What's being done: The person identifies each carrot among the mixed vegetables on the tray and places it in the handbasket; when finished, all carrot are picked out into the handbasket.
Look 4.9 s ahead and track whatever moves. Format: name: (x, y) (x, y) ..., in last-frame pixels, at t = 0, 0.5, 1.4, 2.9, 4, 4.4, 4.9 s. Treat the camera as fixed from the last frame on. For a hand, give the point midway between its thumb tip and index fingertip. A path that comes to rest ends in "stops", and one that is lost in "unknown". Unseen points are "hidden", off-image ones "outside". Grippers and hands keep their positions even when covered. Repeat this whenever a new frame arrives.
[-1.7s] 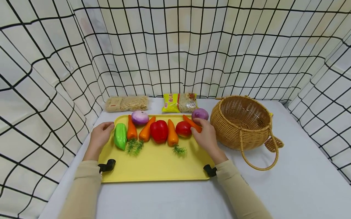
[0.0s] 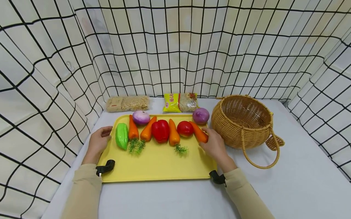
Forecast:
orange carrot with green leaves: (200, 133) (200, 133) (202, 125) (217, 99) (244, 105) (243, 109) (239, 114)
right hand: (193, 136) (195, 136) (197, 127) (217, 99) (247, 104) (246, 107) (237, 109)

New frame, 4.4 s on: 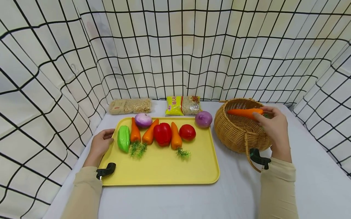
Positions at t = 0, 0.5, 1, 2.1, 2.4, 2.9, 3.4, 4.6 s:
orange carrot with green leaves: (247, 113) (243, 118) (240, 122) (263, 131) stops
right hand: (250, 110) (241, 113) (237, 117) (214, 108) (196, 115) (175, 129) (167, 134) (168, 142)

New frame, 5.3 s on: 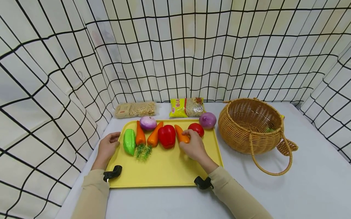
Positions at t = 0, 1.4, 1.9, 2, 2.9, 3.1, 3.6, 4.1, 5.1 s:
orange carrot with green leaves: (183, 136) (199, 116) (205, 113) (207, 112) (227, 105) (232, 104) (244, 103) (251, 104) (244, 112)
right hand: (175, 138) (195, 117) (203, 113) (204, 112) (227, 103) (232, 102) (245, 100) (250, 101) (240, 108)

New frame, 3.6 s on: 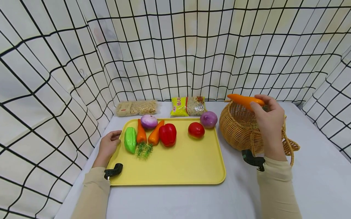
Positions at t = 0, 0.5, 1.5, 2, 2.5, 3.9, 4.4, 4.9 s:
orange carrot with green leaves: (246, 102) (253, 103) (246, 111) (243, 115) (241, 119) (253, 127) stops
right hand: (247, 99) (252, 101) (242, 107) (238, 110) (237, 112) (203, 114) (176, 129) (152, 138)

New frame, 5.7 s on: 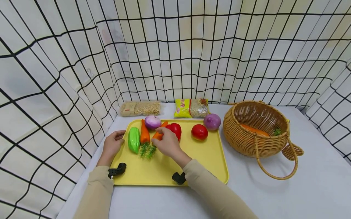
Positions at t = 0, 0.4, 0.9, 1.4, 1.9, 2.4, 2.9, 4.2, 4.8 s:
orange carrot with green leaves: (159, 134) (159, 133) (158, 133) (161, 135) (161, 140) (165, 141) (168, 137) (203, 109) (220, 106)
right hand: (148, 134) (148, 132) (147, 135) (150, 140) (152, 149) (156, 146) (161, 140) (200, 111) (220, 105)

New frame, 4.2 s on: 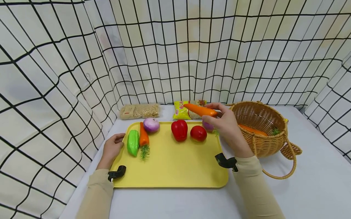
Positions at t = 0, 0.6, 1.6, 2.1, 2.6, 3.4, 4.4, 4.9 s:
orange carrot with green leaves: (201, 111) (217, 107) (245, 106) (255, 109) (254, 112) (246, 121) (247, 127) (255, 131)
right hand: (198, 112) (217, 106) (244, 104) (256, 107) (253, 109) (238, 118) (239, 117) (240, 113)

